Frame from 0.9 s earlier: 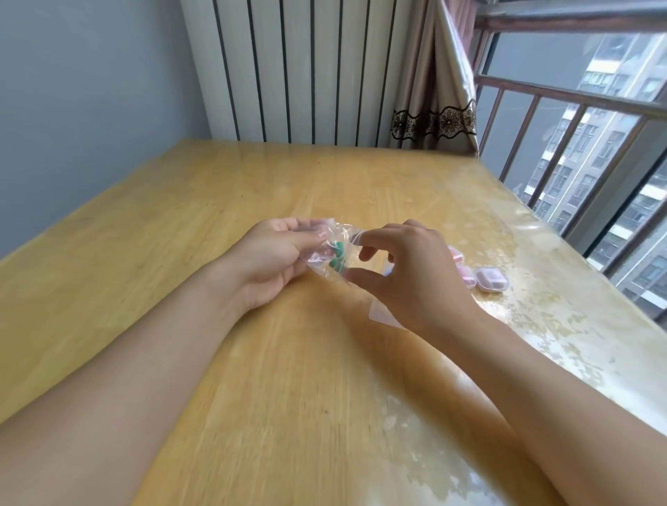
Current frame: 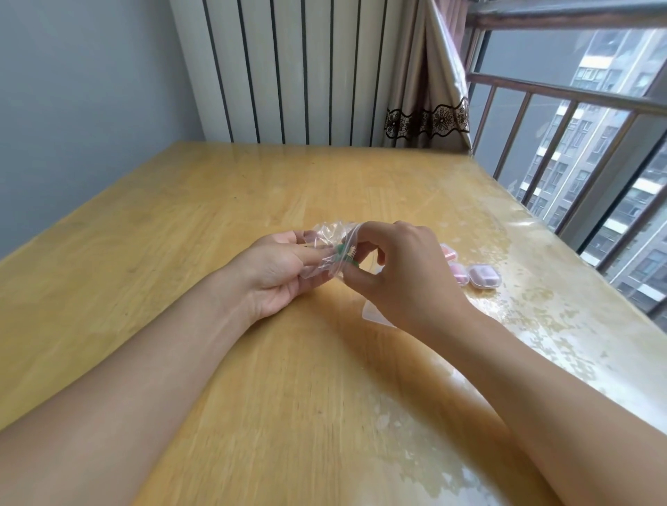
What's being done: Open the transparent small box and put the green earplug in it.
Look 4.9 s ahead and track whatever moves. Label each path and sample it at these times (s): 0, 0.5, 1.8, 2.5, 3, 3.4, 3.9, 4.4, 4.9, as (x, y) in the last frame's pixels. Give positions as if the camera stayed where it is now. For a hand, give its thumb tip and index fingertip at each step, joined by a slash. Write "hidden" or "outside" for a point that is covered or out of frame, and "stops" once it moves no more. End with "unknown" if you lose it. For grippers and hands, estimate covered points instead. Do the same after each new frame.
clear plastic bag: (331, 248) (300, 274) (303, 319) stops
small transparent box: (375, 312) (375, 312) (390, 306) (404, 316) (407, 312) (407, 312) (409, 314) (399, 308) (397, 304)
green earplug: (351, 261) (389, 257) (411, 293) (408, 310) (402, 312) (402, 312) (413, 310) (404, 308) (403, 306)
green earplug: (342, 250) (376, 237) (374, 268) (374, 292) (384, 292) (420, 287) (402, 312) (392, 309) (390, 304)
left hand: (338, 254)/(326, 240) (284, 260)/(280, 226) (375, 292)/(360, 277) (367, 301)/(374, 294) (376, 302)/(384, 293) (392, 305)/(383, 289) (399, 330)/(407, 319) (387, 326)/(378, 305) (386, 313)/(391, 291)
right hand: (336, 262)/(345, 261) (382, 242)/(373, 234) (402, 284)/(407, 282) (386, 299)/(397, 299) (412, 282)/(413, 295) (410, 285)/(420, 277) (389, 299)/(413, 298) (400, 279)/(395, 271) (392, 281)/(390, 292)

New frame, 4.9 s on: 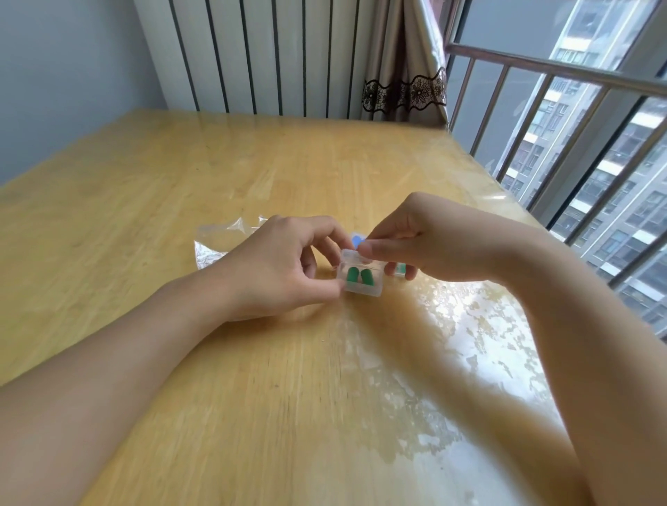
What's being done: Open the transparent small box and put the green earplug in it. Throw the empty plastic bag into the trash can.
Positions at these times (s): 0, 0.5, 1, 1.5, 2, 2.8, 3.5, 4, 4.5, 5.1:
clear plastic bag: (224, 242) (224, 242) (224, 242) (224, 242) (224, 242) (224, 242) (386, 219) outside outside outside
small transparent box: (361, 275) (354, 224) (346, 224) (348, 233) (387, 212) (362, 217) hidden hidden hidden hidden
green earplug: (367, 276) (366, 225) (357, 226) (380, 216) (397, 209) (361, 215) hidden hidden hidden hidden
green earplug: (352, 274) (356, 224) (349, 225) (369, 216) (384, 210) (353, 213) hidden hidden hidden hidden
left hand: (350, 284)/(355, 262) (348, 247)/(345, 215) (339, 230)/(337, 223) (335, 242)/(338, 224) (334, 239)/(333, 223) (273, 210)/(247, 203) (353, 160)/(341, 188) (618, 208)/(609, 227) outside outside
right hand: (355, 251)/(355, 264) (353, 232)/(344, 220) (344, 238)/(334, 225) (355, 243)/(366, 230) (382, 218)/(394, 209) (275, 323)/(269, 268) (392, 229)/(416, 187) outside outside outside

